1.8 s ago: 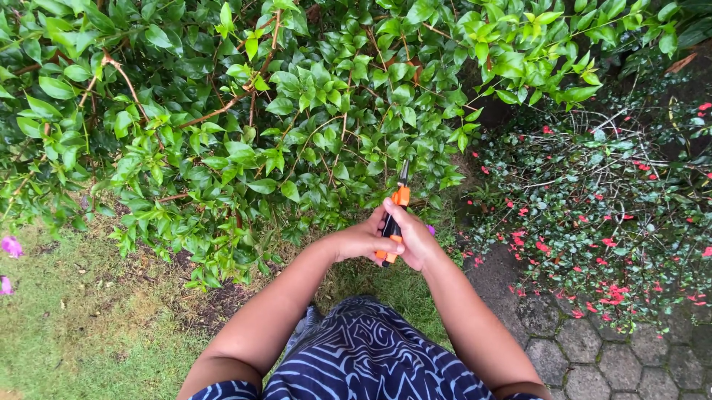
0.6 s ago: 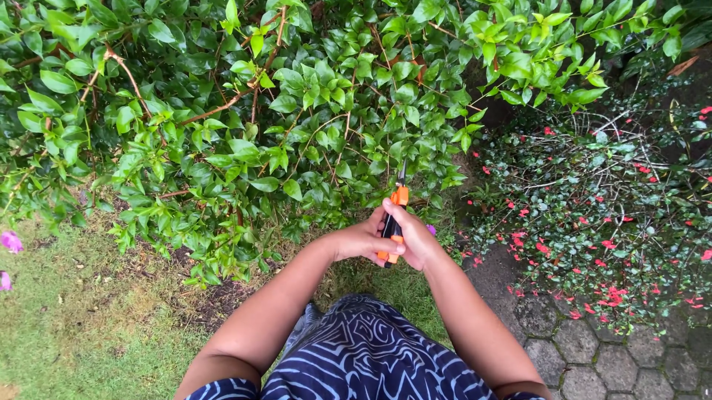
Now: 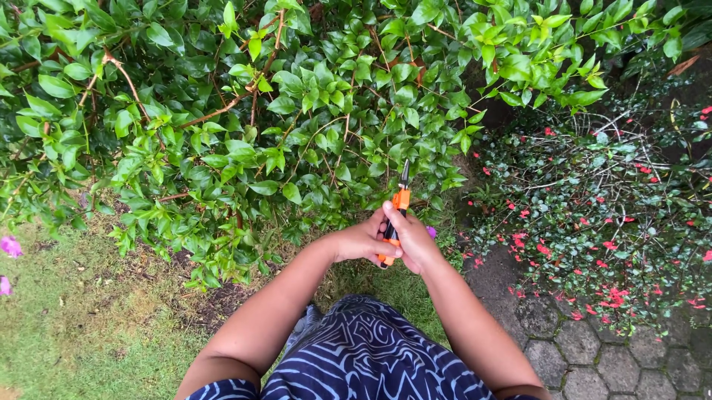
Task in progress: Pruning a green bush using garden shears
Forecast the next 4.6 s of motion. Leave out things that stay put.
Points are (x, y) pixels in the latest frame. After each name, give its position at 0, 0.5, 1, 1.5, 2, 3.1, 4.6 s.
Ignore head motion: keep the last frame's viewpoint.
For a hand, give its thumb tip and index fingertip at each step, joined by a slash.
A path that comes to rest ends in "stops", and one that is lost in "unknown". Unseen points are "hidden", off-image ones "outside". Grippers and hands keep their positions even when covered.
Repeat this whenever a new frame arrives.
left hand: (402, 256)/(391, 211) (388, 268)/(379, 219) (385, 245)/(379, 202) (387, 249)/(385, 202) (381, 257)/(375, 214) (390, 259)/(381, 210) (403, 266)/(387, 216)
right hand: (382, 201)/(377, 222) (380, 210)/(361, 231) (381, 189)/(362, 206) (383, 195)/(375, 211) (378, 198)/(359, 217) (383, 201)/(368, 219) (387, 211)/(374, 230)

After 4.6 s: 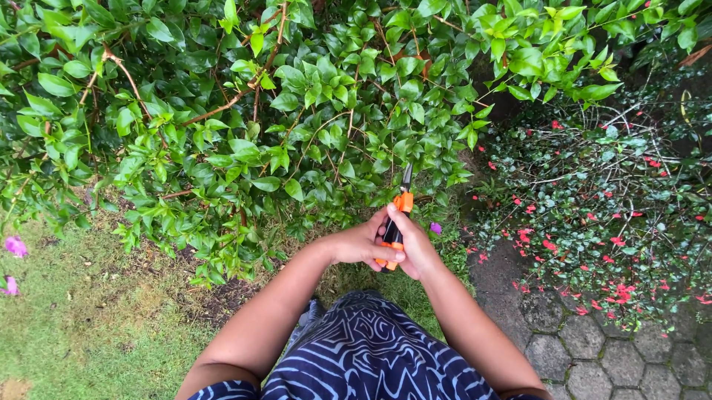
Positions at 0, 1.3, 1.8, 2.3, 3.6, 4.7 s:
orange and black garden shears: (397, 218) (398, 220) (395, 212) (398, 207) (390, 207) (337, 250)
left hand: (407, 262)/(390, 211) (409, 268)/(392, 217) (406, 253)/(388, 206) (407, 248)/(391, 199) (417, 245)/(389, 205) (371, 265)/(354, 251)
right hand: (390, 207)/(377, 225) (390, 209)/(375, 230) (385, 199)/(375, 216) (386, 191)/(376, 211) (368, 205)/(373, 220) (321, 262)/(331, 265)

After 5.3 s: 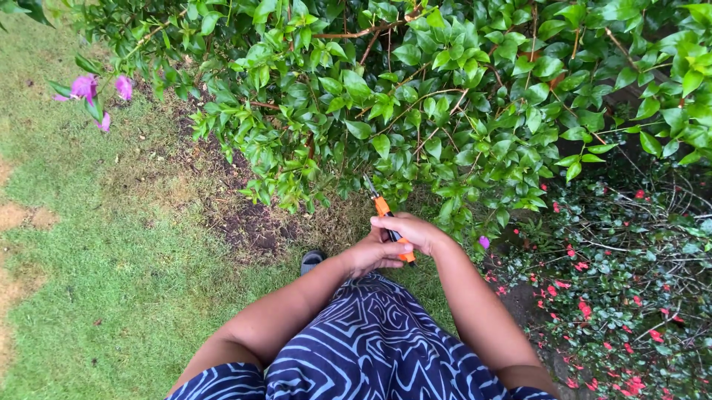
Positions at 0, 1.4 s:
orange and black garden shears: (389, 221) (382, 234)
left hand: (414, 249)/(396, 225) (400, 269)/(381, 239)
right hand: (372, 219)/(378, 229) (369, 227)/(368, 239)

